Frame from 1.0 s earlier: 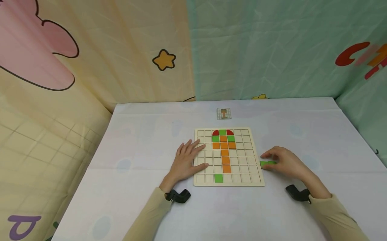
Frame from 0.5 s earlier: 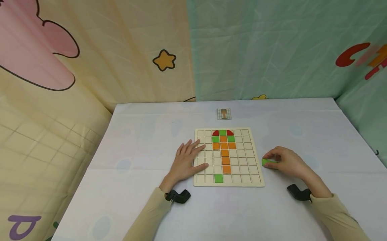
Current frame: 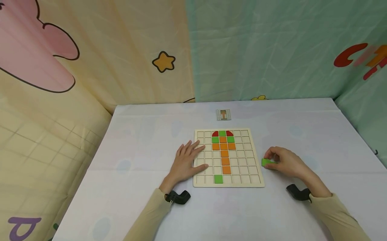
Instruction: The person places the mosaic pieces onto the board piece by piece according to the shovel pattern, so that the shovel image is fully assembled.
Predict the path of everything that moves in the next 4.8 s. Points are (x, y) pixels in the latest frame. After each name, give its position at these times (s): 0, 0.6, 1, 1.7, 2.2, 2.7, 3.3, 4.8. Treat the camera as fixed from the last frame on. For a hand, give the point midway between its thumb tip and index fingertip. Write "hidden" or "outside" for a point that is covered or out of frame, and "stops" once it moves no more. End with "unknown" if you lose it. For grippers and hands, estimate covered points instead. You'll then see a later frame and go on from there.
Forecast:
green square mosaic tile: (266, 163) (264, 157) (256, 158) (229, 175) (227, 179) stops
right hand: (265, 164) (265, 158) (257, 158) (231, 176) (228, 179) (228, 178) (242, 169) (272, 168)

